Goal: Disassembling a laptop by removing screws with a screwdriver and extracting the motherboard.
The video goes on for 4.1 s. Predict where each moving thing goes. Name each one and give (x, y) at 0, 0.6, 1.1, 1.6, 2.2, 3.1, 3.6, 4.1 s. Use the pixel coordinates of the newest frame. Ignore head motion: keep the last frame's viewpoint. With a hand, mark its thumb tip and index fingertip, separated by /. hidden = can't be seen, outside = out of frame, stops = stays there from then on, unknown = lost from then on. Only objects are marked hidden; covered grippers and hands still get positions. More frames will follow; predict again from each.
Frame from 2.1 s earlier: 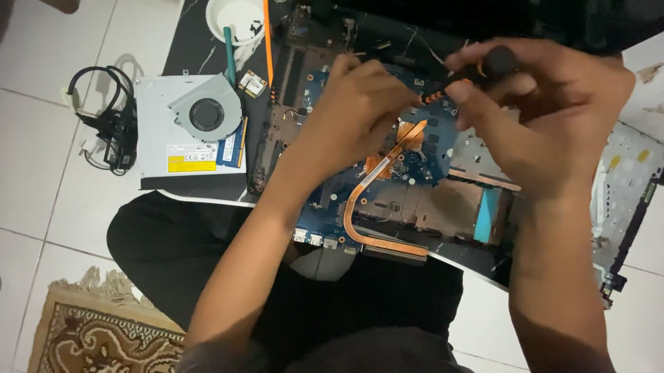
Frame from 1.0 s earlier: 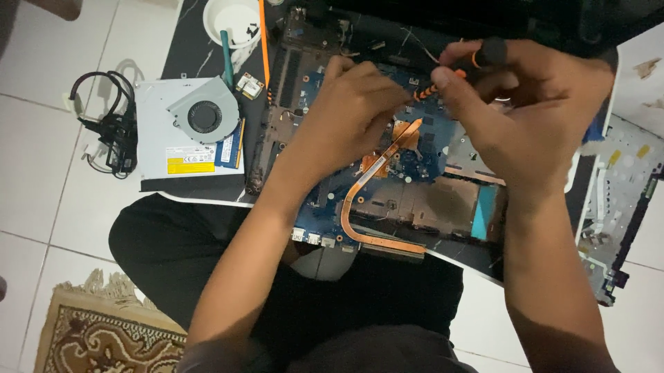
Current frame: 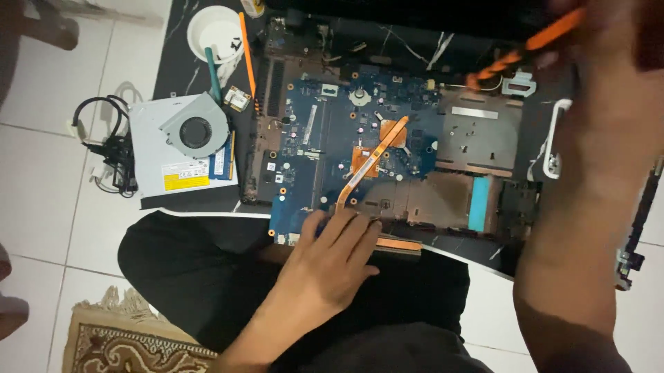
orange and black screwdriver: (508, 59) (592, 175) (574, 228) (490, 285) (475, 278) (462, 279) (535, 255) (625, 235)
blue motherboard with copper heat pipe: (351, 150) (347, 152) (347, 158) (350, 156) (345, 158) (344, 159) (349, 151) (400, 149)
left hand: (373, 269)/(378, 230) (364, 237)/(369, 227) (378, 271)/(381, 244) (389, 265)/(392, 232) (363, 244)/(366, 220) (317, 228)/(307, 194) (323, 214)/(292, 155) (429, 238)/(374, 187)
right hand: (608, 12)/(587, 6) outside/(645, 175) (638, 193)/(619, 198) (438, 271)/(439, 240) (423, 272)/(432, 232) (405, 275)/(411, 245) (448, 256)/(453, 216) (559, 236)/(527, 192)

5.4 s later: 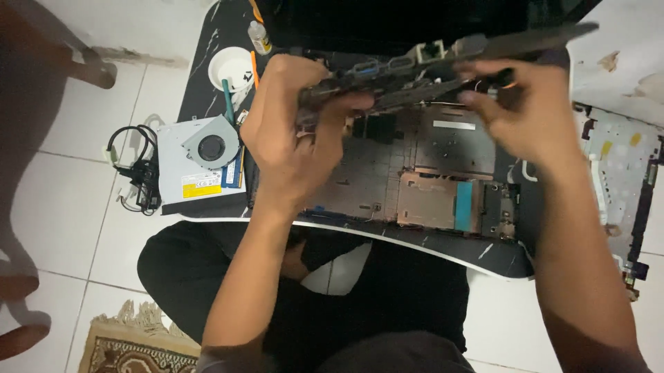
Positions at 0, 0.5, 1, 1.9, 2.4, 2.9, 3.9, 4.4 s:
orange and black screwdriver: (500, 80) (482, 55) (442, 53) (445, 119) (421, 156) (403, 184) (438, 148) (441, 147)
blue motherboard with copper heat pipe: (405, 85) (395, 76) (348, 109) (334, 153) (335, 159) stops
left hand: (350, 84)/(330, 89) (382, 81)/(347, 74) (297, 83)/(279, 121) (277, 176)/(255, 170) (264, 197)/(248, 229) (274, 202)/(252, 224) (284, 212)/(257, 193) (280, 207)/(261, 199)
right hand: (467, 94)/(459, 75) (452, 66)/(446, 64) (414, 66)/(408, 48) (411, 135)/(403, 122) (395, 236)/(381, 203) (395, 202)/(400, 181) (406, 150)/(426, 158) (410, 151)/(430, 161)

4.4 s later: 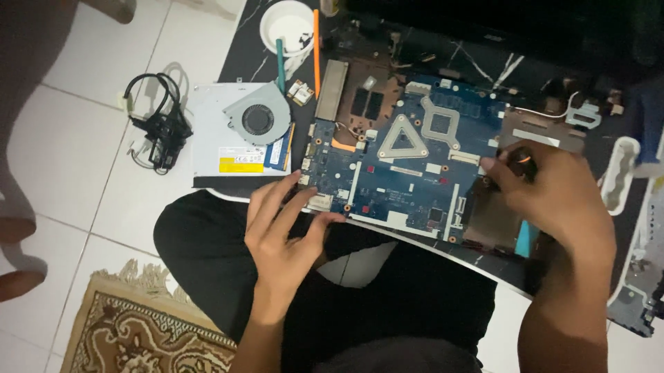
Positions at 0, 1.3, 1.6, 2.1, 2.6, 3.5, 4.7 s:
orange and black screwdriver: (522, 162) (355, 117) (361, 111) (367, 131) (524, 144) (537, 154) (531, 153)
blue motherboard with copper heat pipe: (405, 157) (404, 165) (391, 169) (397, 176) (394, 166) (406, 161) (404, 155)
left hand: (336, 203)/(318, 192) (323, 208)/(312, 197) (327, 208)/(313, 197) (327, 209)/(317, 199) (330, 210)/(315, 198) (320, 207)/(319, 199) (338, 205)/(320, 185)
right hand: (486, 159)/(500, 172) (346, 122)/(367, 129) (345, 135)/(366, 121) (347, 137)/(351, 125) (479, 138)/(496, 140) (491, 149)/(502, 169) (500, 153)/(504, 158)

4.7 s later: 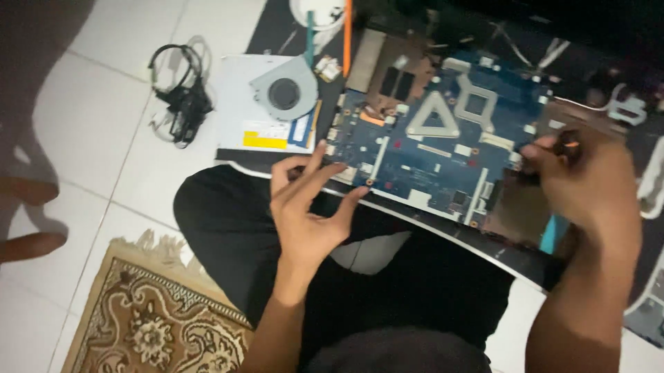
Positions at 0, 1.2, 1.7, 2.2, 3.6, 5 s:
orange and black screwdriver: (569, 146) (570, 144) (570, 146) (571, 147) (575, 167) (484, 276)
left hand: (364, 185)/(347, 164) (342, 184)/(322, 175) (335, 171)/(318, 159) (333, 169)/(320, 161) (451, 218)/(452, 216) (451, 221)/(452, 219)
right hand: (534, 145)/(537, 150) (532, 148)/(538, 147) (532, 147)/(541, 146) (525, 154)/(538, 145) (523, 173)/(546, 148) (457, 242)/(459, 237)

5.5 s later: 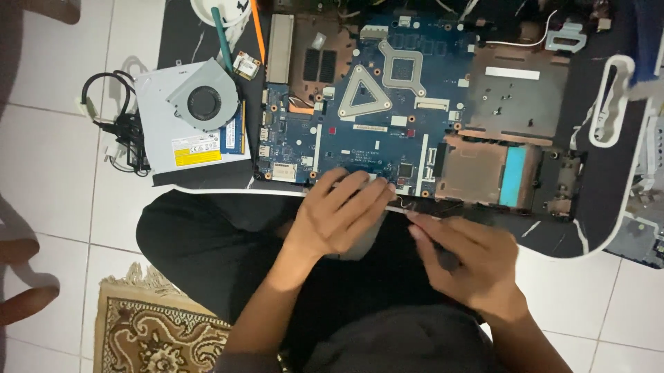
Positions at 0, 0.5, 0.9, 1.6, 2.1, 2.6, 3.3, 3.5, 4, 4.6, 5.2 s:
orange and black screwdriver: (448, 259) (488, 175) (511, 69) (495, 72) (500, 60) (490, 65) (498, 79) (501, 81) (511, 82) (511, 82) (508, 88)
blue motherboard with copper heat pipe: (368, 114) (372, 110) (370, 110) (369, 110) (375, 106) (369, 108) (367, 109) (364, 110) (362, 112) (364, 111) (368, 96)
left hand: (389, 196)/(391, 191) (421, 203)/(405, 172) (376, 151)/(337, 105) (471, 135)/(393, 39) (463, 127)/(397, 33) (462, 127)/(390, 35) (277, 179)/(242, 166) (266, 171)/(251, 162) (254, 168)/(243, 172) (251, 163)/(251, 162) (415, 128)/(401, 90)
right hand: (415, 230)/(411, 217) (455, 159)/(463, 135) (474, 73)/(491, 45) (461, 89)/(477, 84) (460, 79)/(485, 32) (464, 84)/(484, 49) (451, 124)/(470, 45) (454, 127)/(466, 55) (457, 124)/(467, 70) (455, 123)/(465, 83) (465, 112)/(481, 57)

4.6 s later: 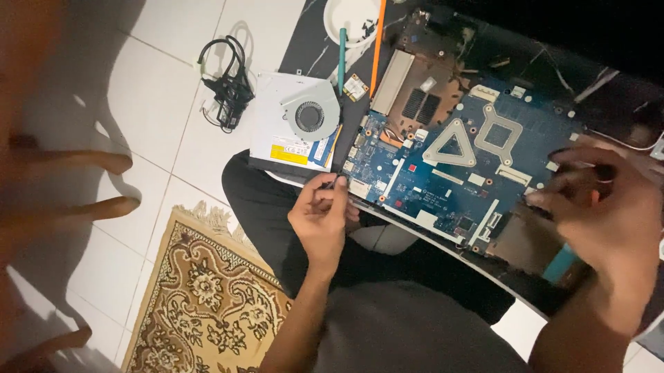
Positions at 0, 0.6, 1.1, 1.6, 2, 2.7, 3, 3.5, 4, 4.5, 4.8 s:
orange and black screwdriver: (602, 181) (596, 188) (573, 184) (573, 190) (588, 192) (580, 186) (594, 178) (586, 172) outside outside outside
left hand: (340, 182)/(339, 178) (494, 206)/(495, 171) (551, 172)/(569, 115) (546, 171)/(568, 115) (519, 192)/(547, 141) (520, 194)/(538, 141) (517, 194)/(544, 142) (523, 196)/(536, 145) (515, 197)/(536, 143) stops
right hand: (530, 196)/(556, 164) (544, 193)/(581, 150) (535, 198)/(556, 171) (547, 202)/(563, 168) (548, 202)/(556, 173) (542, 202)/(570, 144) (551, 190)/(585, 138) (547, 177)/(579, 131) outside outside outside

